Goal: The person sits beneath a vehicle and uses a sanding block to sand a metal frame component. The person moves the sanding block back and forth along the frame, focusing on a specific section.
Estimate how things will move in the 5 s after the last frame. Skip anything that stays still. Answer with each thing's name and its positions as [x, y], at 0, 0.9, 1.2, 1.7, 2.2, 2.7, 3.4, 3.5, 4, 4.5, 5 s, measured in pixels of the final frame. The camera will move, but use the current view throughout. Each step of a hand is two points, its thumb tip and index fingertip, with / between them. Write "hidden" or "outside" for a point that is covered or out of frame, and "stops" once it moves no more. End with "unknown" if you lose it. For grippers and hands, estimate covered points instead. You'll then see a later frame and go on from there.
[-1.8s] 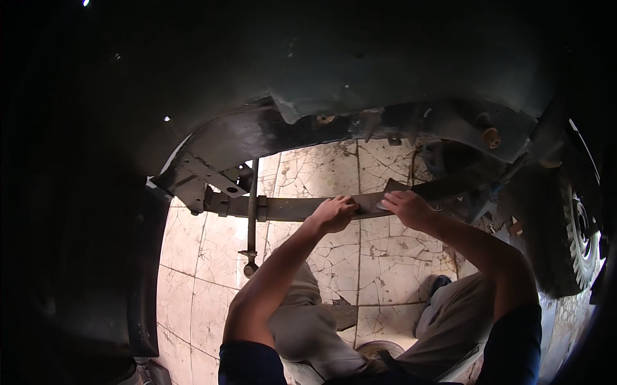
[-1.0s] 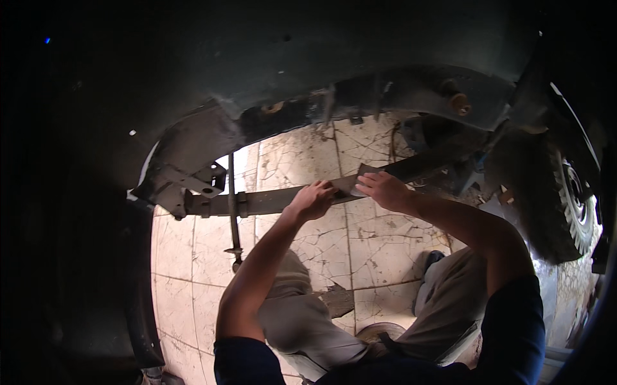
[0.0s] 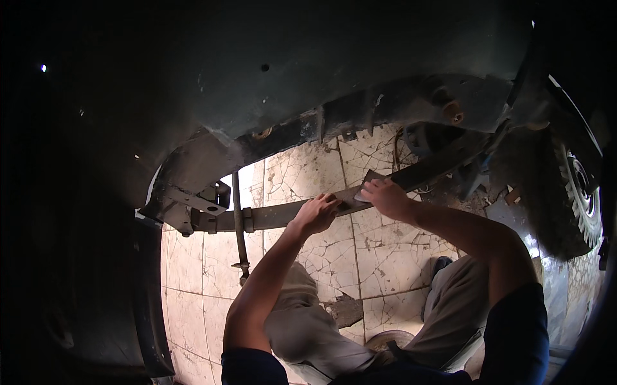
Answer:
right hand: [374, 202]/[366, 196] [369, 205]/[359, 197] [366, 203]/[363, 195] [370, 197]/[369, 190] [366, 206]/[359, 198] [373, 199]/[364, 193] [374, 201]/[362, 193] [370, 208]/[358, 200] [374, 201]/[363, 192] [370, 198]/[358, 188] [366, 212]/[359, 199]

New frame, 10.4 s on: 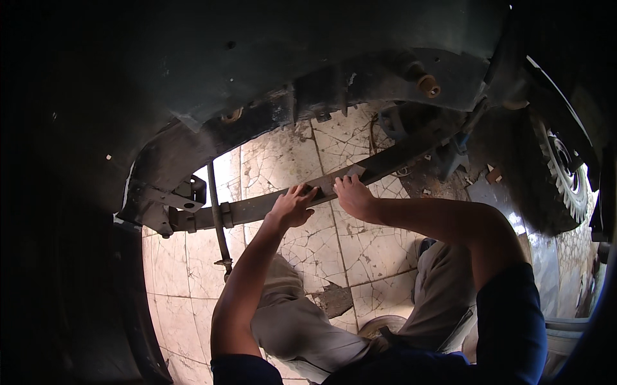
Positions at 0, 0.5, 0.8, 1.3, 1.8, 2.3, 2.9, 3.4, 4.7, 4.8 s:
folded gray sandpaper sheet: [353, 175] [349, 174] [353, 169] [349, 171] [342, 178] [344, 182] [337, 192] [337, 193] [337, 188] [335, 187]
right hand: [345, 197]/[338, 183] [346, 195]/[336, 184] [352, 189]/[340, 180] [353, 189]/[338, 183] [348, 196]/[336, 187] [351, 198]/[337, 189] [344, 205]/[331, 197] [343, 204]/[330, 196] [345, 201]/[330, 191] [340, 202]/[327, 191]

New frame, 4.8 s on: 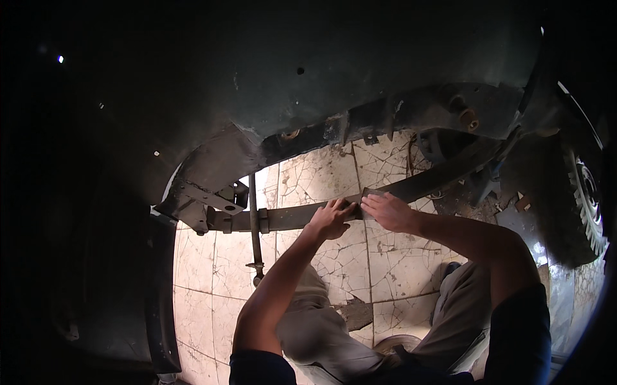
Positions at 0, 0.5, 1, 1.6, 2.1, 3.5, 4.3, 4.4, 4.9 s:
folded gray sandpaper sheet: [372, 202] [378, 194] [372, 204] [384, 189] [381, 195] [376, 190] [374, 195] [372, 210] [385, 196]
right hand: [376, 217]/[364, 205] [381, 208]/[372, 196] [379, 215]/[367, 204] [387, 202]/[379, 189] [388, 205]/[379, 194] [383, 201]/[379, 193] [383, 209]/[372, 196] [382, 217]/[369, 208] [393, 207]/[382, 197]

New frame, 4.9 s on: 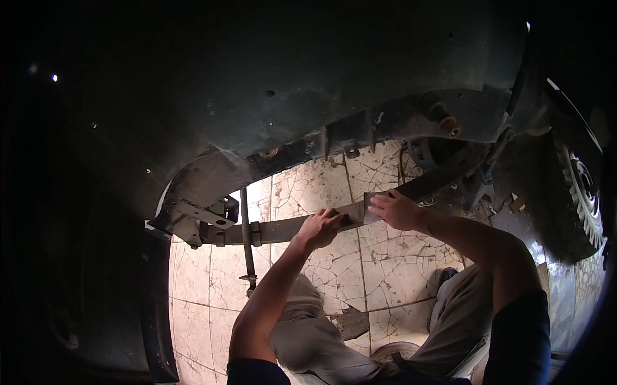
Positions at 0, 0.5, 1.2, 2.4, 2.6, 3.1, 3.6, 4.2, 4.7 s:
folded gray sandpaper sheet: [374, 207] [371, 213] [371, 209] [371, 207] [365, 218] [363, 222] [362, 219] [381, 193] [367, 209]
right hand: [382, 218]/[370, 209] [381, 224]/[367, 214] [380, 221]/[368, 211] [380, 218]/[369, 209] [378, 223]/[366, 214] [375, 227]/[363, 220] [377, 224]/[362, 216] [387, 206]/[377, 194] [378, 218]/[367, 209]

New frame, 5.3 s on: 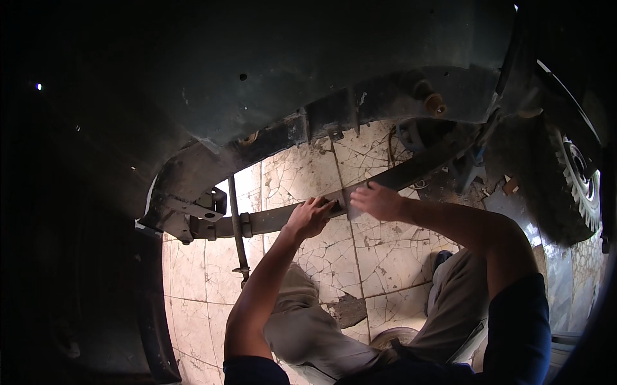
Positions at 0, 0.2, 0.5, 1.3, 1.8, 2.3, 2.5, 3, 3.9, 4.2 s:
folded gray sandpaper sheet: [356, 200] [366, 186] [366, 187] [358, 207] [357, 203] [355, 207] [359, 193] [367, 183] [362, 192] [361, 196]
right hand: [365, 208]/[355, 199] [374, 197]/[365, 186] [375, 199]/[365, 190] [366, 214]/[356, 207] [365, 213]/[354, 205] [365, 210]/[352, 205] [369, 199]/[358, 192] [370, 194]/[363, 186] [363, 207]/[354, 199] [366, 210]/[354, 203]

